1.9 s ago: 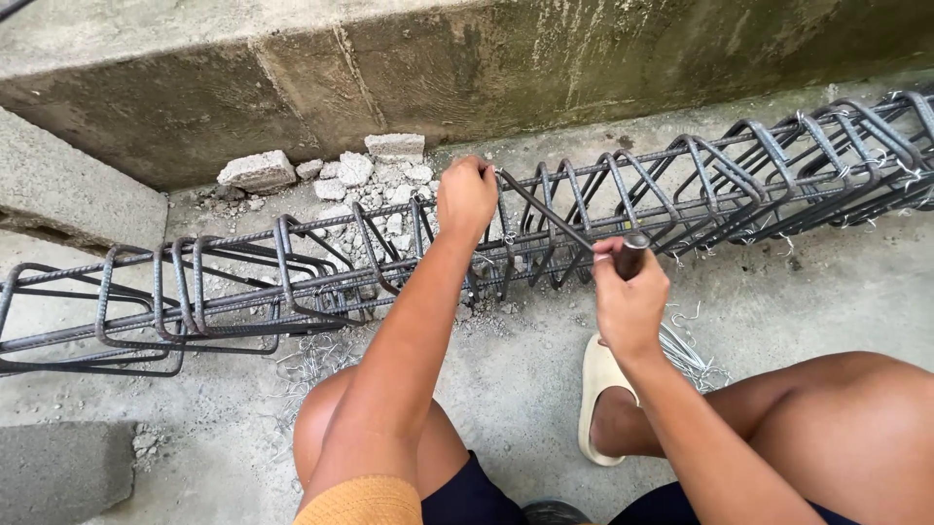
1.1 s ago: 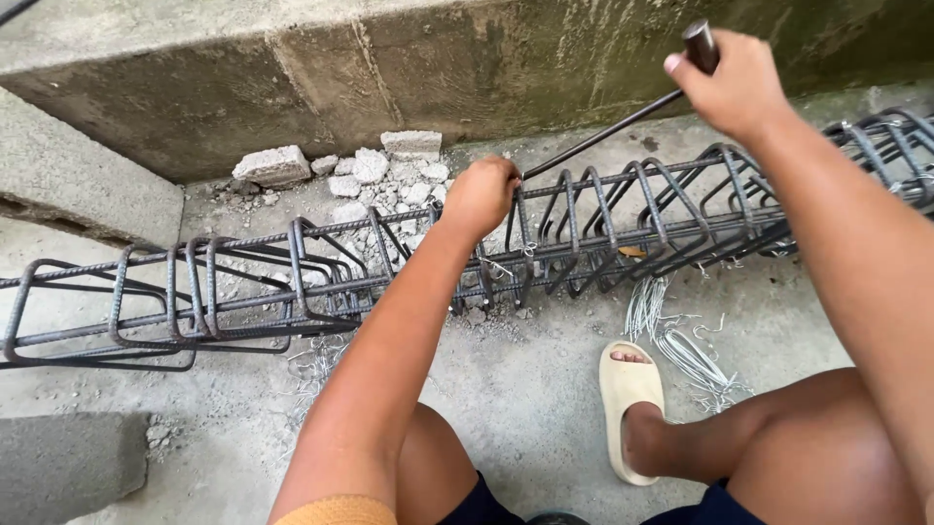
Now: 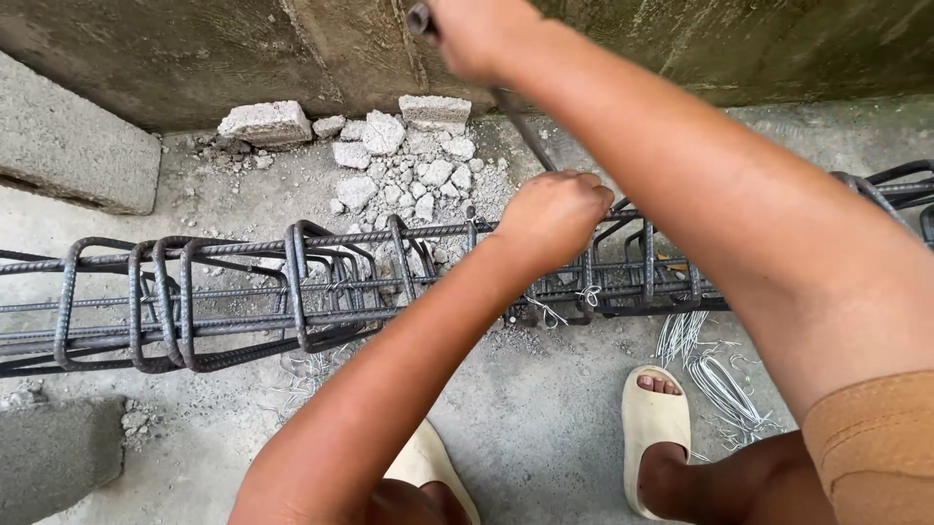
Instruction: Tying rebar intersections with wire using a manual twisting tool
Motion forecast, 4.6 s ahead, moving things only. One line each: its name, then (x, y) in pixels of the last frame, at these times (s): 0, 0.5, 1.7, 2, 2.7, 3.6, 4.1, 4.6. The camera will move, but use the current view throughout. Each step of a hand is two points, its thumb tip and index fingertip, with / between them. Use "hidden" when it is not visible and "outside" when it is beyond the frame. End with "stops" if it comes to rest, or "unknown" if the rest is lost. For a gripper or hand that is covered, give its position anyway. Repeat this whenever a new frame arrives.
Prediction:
T-handled metal wire twisting hook: (499, 99) (384, 182) (543, 312) (543, 320) (632, 319) (640, 290) (632, 304) (638, 314)
left hand: (593, 205)/(592, 207) (568, 262)/(567, 265) outside outside (541, 484)/(515, 438) (525, 468)/(501, 427) (543, 460)/(524, 421) (586, 411)/(565, 390)
right hand: (457, 39)/(454, 52) (381, 183)/(354, 164) (508, 394)/(507, 362) (523, 392)/(523, 348) (673, 410)/(669, 374) (645, 374)/(654, 371) (677, 388)/(683, 364) (645, 394)/(676, 379)

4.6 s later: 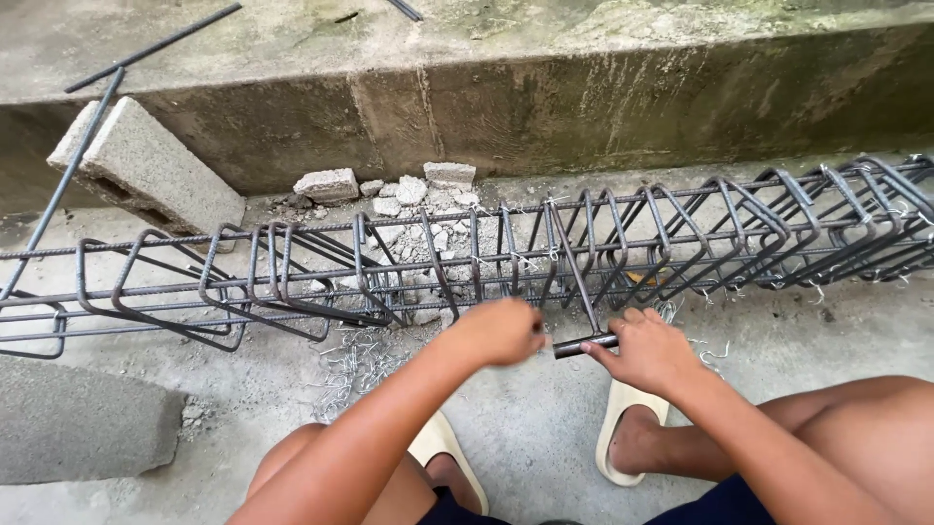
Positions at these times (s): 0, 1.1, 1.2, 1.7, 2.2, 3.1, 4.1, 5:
T-handled metal wire twisting hook: (581, 289) (564, 297) (564, 296) (570, 295) (581, 285) (576, 301) (531, 311) (617, 205)
left hand: (540, 343)/(528, 339) (560, 204)/(550, 199) (557, 203)/(553, 195) (559, 206)/(549, 198) (564, 208)/(557, 204) (465, 264)/(461, 260) (561, 297)/(563, 349) (537, 377)/(516, 358)
right hand: (591, 346)/(618, 340) (559, 371)/(584, 363) (562, 371)/(580, 366) (578, 372)/(588, 367) (614, 349)/(620, 346) (581, 377)/(593, 375) (584, 357)/(569, 327) (655, 214)/(690, 239)

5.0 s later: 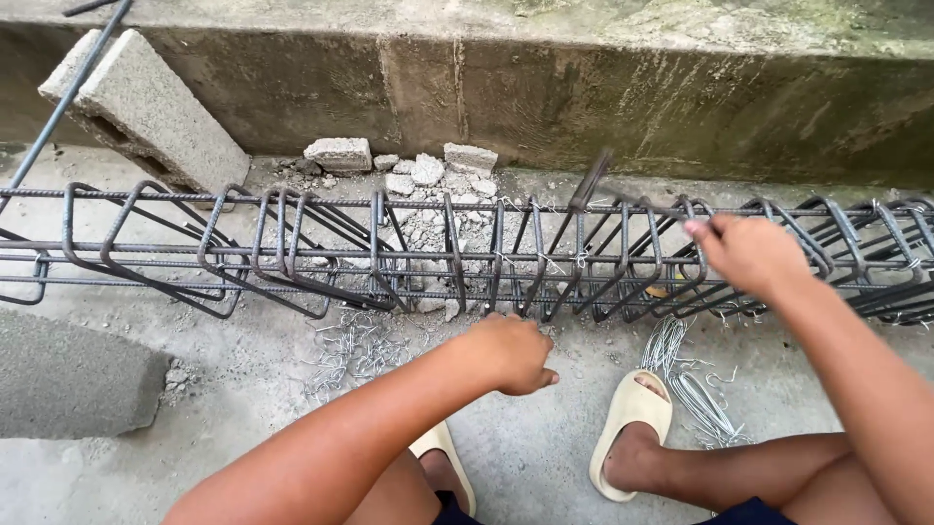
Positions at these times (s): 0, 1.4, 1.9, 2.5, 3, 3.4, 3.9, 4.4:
T-handled metal wire twisting hook: (649, 207) (543, 242) (441, 250) (401, 251) (415, 254) (430, 254) (399, 242) (397, 243)
left hand: (553, 378)/(530, 355) (549, 218)/(574, 268) (410, 225)/(467, 239) (370, 224)/(419, 248) (382, 226)/(428, 251) (405, 228)/(449, 253) (373, 216)/(415, 233) (374, 215)/(413, 234)
right hand: (690, 221)/(721, 251) (605, 287)/(608, 321) (570, 279)/(583, 242) (568, 284)/(591, 260) (570, 279)/(587, 245) (567, 281)/(586, 245) (597, 267)/(613, 224) (606, 268)/(617, 216)

